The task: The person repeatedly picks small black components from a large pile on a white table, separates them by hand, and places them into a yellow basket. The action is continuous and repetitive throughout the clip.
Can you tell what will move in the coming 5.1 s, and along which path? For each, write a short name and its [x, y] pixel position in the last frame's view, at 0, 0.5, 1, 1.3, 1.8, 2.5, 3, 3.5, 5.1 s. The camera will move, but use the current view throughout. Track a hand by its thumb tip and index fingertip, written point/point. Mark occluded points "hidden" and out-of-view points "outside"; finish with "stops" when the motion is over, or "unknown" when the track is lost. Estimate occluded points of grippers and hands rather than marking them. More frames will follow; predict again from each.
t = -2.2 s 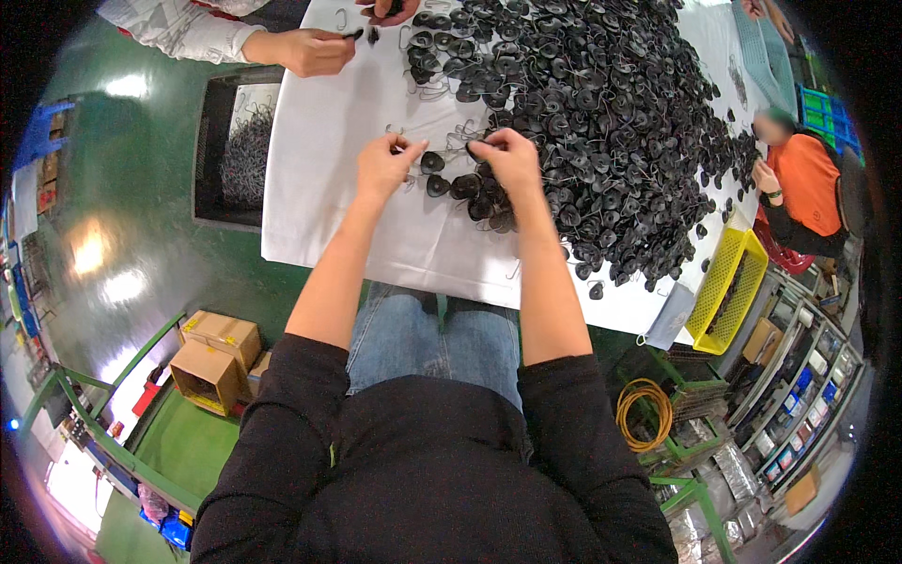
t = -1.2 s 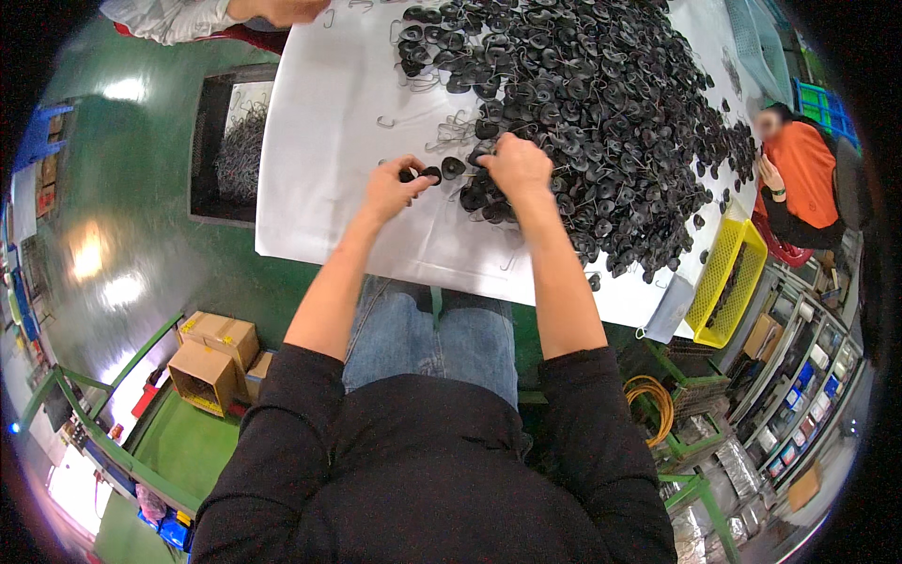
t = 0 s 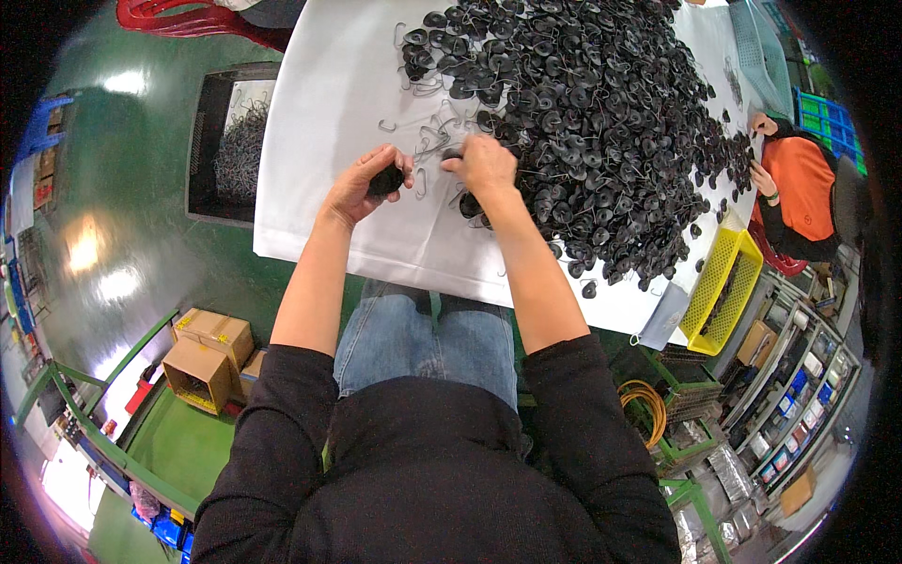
handful of black plastic components: [385, 180] [384, 183] [383, 184] [389, 171] [393, 161] [398, 148] [375, 162] [393, 170] [373, 166]
handful of black plastic components: [452, 155] [553, 182] [516, 161] [526, 182] [561, 200] [467, 203] [493, 196] [472, 178] [521, 159]
left hand: [392, 149]/[401, 162] [472, 199]/[460, 183] [404, 158]/[410, 168] [395, 136]/[405, 150] [421, 117]/[406, 112] [427, 128]/[416, 131] [405, 141]/[398, 144] [427, 147]/[424, 151] [390, 135]/[401, 136]
right hand: [443, 161]/[468, 154] [556, 161]/[548, 152] [495, 157]/[500, 155] [511, 156]/[518, 165] [567, 174]/[557, 162] [448, 209]/[465, 207] [482, 170]/[477, 177] [450, 167]/[447, 150] [490, 149]/[493, 144]

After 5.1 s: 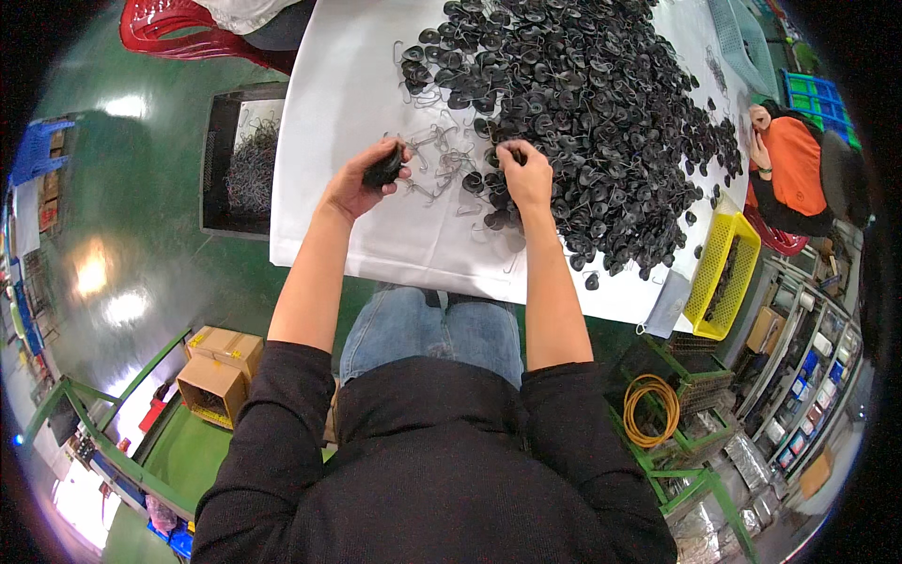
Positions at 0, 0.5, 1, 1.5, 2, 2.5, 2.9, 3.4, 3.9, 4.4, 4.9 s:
handful of black plastic components: [382, 171] [397, 193] [412, 210] [679, 280] hidden hidden hidden hidden hidden hidden hidden
handful of black plastic components: [517, 157] [480, 151] [452, 184] [691, 293] [709, 294] hidden hidden hidden hidden hidden hidden
left hand: [396, 142]/[407, 142] [407, 165]/[417, 168] [427, 185]/[429, 191] [692, 274]/[690, 274] [710, 281]/[713, 272] [476, 218]/[488, 194] [512, 197]/[523, 182] [421, 160]/[420, 152] [423, 163]/[421, 163] [436, 176]/[441, 169] [434, 160]/[432, 149]
right hand: [489, 149]/[491, 145] [468, 155]/[478, 148] [455, 188]/[465, 177] [699, 281]/[697, 280] [710, 289]/[716, 296] [530, 256]/[539, 242] [534, 201]/[547, 191] [447, 184]/[456, 180] [515, 183]/[517, 178] [461, 167]/[465, 152] [464, 176]/[457, 170]

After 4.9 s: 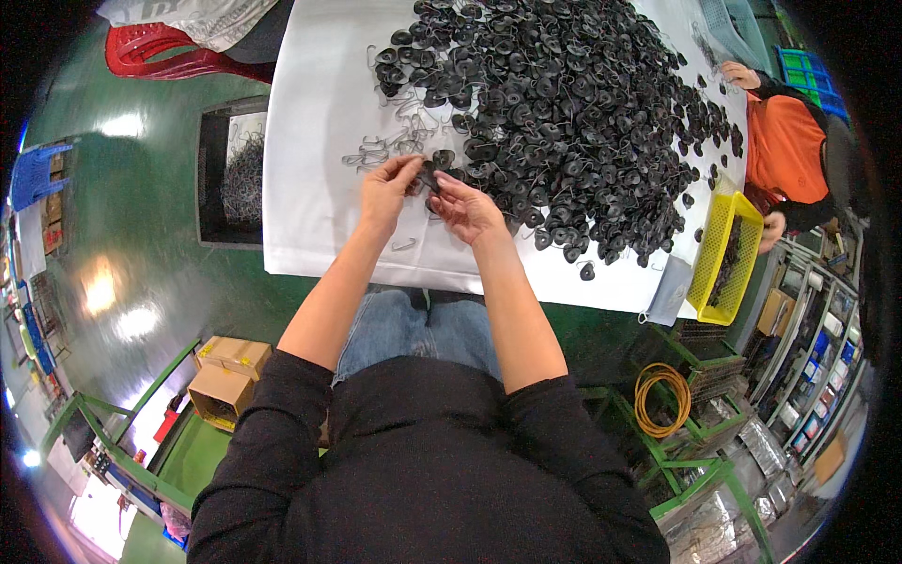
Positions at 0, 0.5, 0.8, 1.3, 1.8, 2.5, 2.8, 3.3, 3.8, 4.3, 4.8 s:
handful of black plastic components: hidden [416, 170] [407, 175] [392, 183] [387, 184] [402, 180] [410, 178] [404, 179] [415, 183] [389, 189] [373, 165]
handful of black plastic components: hidden [441, 158] [448, 163] [459, 171] [484, 177] [524, 189] [458, 164] [480, 169] [471, 192] [451, 193] [430, 195]
left hand: [414, 165]/[413, 154] [427, 173]/[420, 162] [397, 168]/[390, 171] [392, 179]/[382, 179] [384, 183]/[376, 182] [407, 153]/[401, 159] [422, 190]/[412, 178] [419, 149]/[432, 152] [433, 158]/[435, 161] [412, 161]/[413, 162] [394, 150]/[396, 148]
right hand: [446, 178]/[440, 173] [444, 153]/[458, 153] [480, 154]/[491, 158] [456, 172]/[469, 162] [492, 165]/[498, 167] [530, 171]/[525, 173] [455, 155]/[463, 152] [471, 141]/[466, 141] [464, 159]/[463, 150] [418, 175]/[420, 175] [414, 168]/[407, 179]

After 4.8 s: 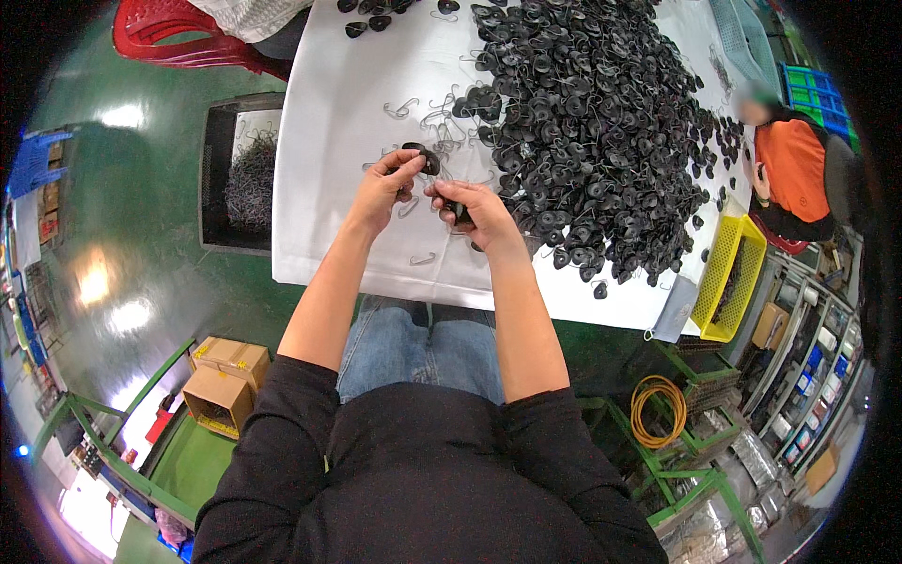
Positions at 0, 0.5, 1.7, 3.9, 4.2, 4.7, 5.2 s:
handful of black plastic components: [396, 175] [398, 165] [401, 176] [445, 171] [416, 182] [432, 225] [442, 212]
handful of black plastic components: [455, 210] [442, 201] hidden [504, 197] [505, 191] [517, 211] [489, 207]
left hand: [419, 160]/[421, 158] [420, 154]/[422, 144] [411, 158]/[415, 154] [456, 176]/[443, 155] [417, 149]/[433, 154] [453, 207]/[455, 202] [451, 201]/[438, 194]
right hand: [440, 181]/[432, 192] [443, 160]/[431, 170] [475, 177]/[486, 168] [493, 205]/[506, 196] [497, 173]/[500, 169] [501, 201]/[500, 199] [478, 211]/[490, 207]

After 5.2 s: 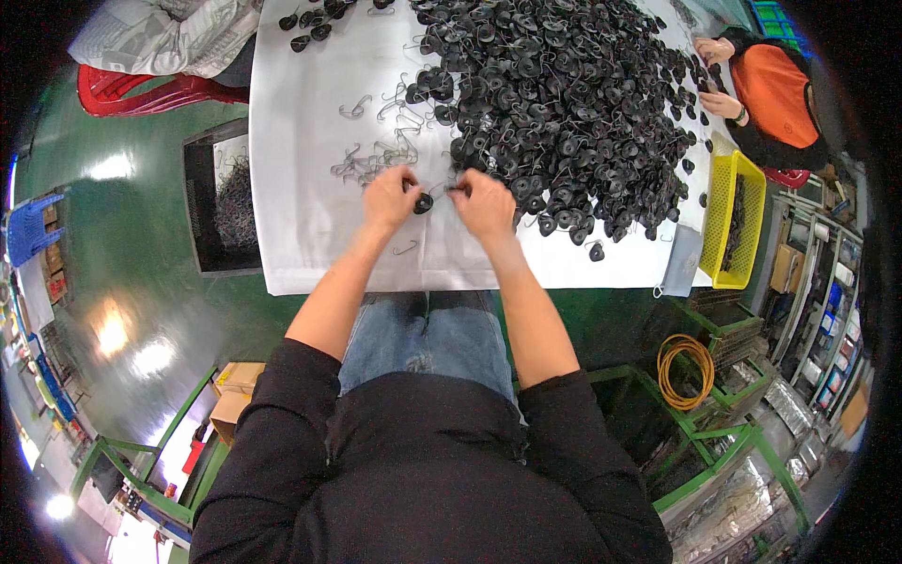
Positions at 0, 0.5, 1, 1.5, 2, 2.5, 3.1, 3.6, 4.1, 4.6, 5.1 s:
handful of black plastic components: [419, 200] [421, 204] [394, 213] [374, 209] [377, 184] [365, 206] [642, 212] [724, 251] hidden hidden hidden
handful of black plastic components: [464, 186] [515, 196] [531, 188] [447, 153] [471, 157] [421, 144] [670, 234] [710, 259] hidden hidden hidden
handful of black plastic components: hidden hidden hidden hidden hidden hidden hidden hidden hidden [459, 176] [384, 170]
left hand: [425, 188]/[412, 183] [429, 210]/[414, 196] [412, 183]/[418, 184] [392, 174]/[389, 179] [398, 173]/[396, 183] [365, 170]/[371, 180] [656, 195]/[655, 203] [743, 238]/[733, 229] [531, 141]/[533, 134] [466, 181]/[458, 166] [383, 159]/[386, 159]
right hand: [453, 192]/[464, 186] [505, 183]/[507, 188] [517, 170]/[514, 172] [442, 162]/[449, 155] [454, 148]/[461, 155] [420, 147]/[432, 133] [678, 218]/[674, 217] [725, 248]/[718, 247] [596, 254]/[601, 237] [452, 191]/[465, 174] [489, 182]/[490, 167]

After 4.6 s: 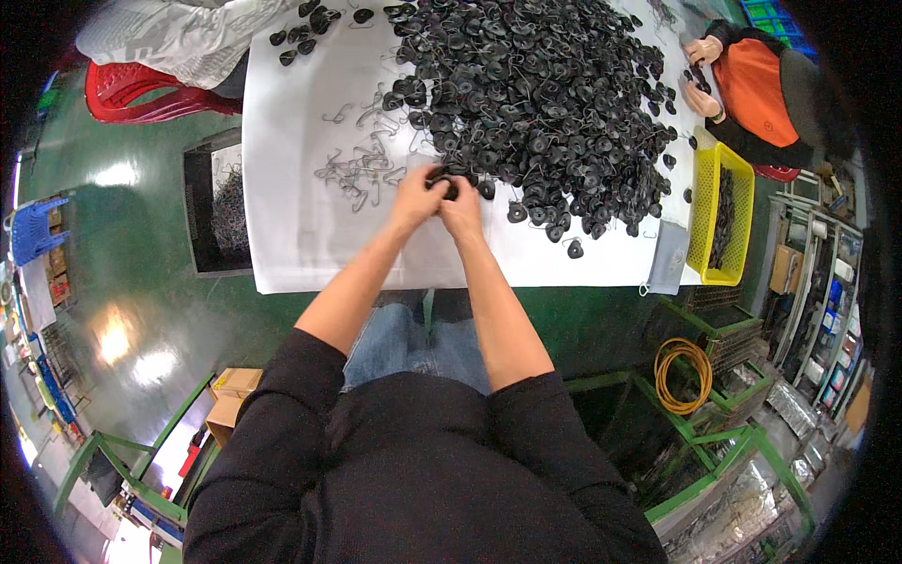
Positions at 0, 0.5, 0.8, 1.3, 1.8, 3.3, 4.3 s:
handful of black plastic components: [437, 179] [364, 174] [357, 185] [351, 190] [346, 181] [378, 192] [356, 193]
handful of black plastic components: [455, 183] [469, 185] [472, 182] [423, 161] [386, 181] [412, 155] [427, 167]
left hand: [443, 183]/[436, 169] [363, 163]/[366, 164] [359, 175]/[357, 170] [346, 185]/[348, 179] [338, 177]/[341, 170] [382, 193]/[364, 188] [356, 176]/[363, 176]
right hand: [431, 194]/[444, 178] [463, 182]/[465, 168] [454, 181]/[459, 178] [406, 170]/[414, 162] [361, 194]/[364, 182] [402, 162]/[408, 155] [423, 160]/[424, 154]

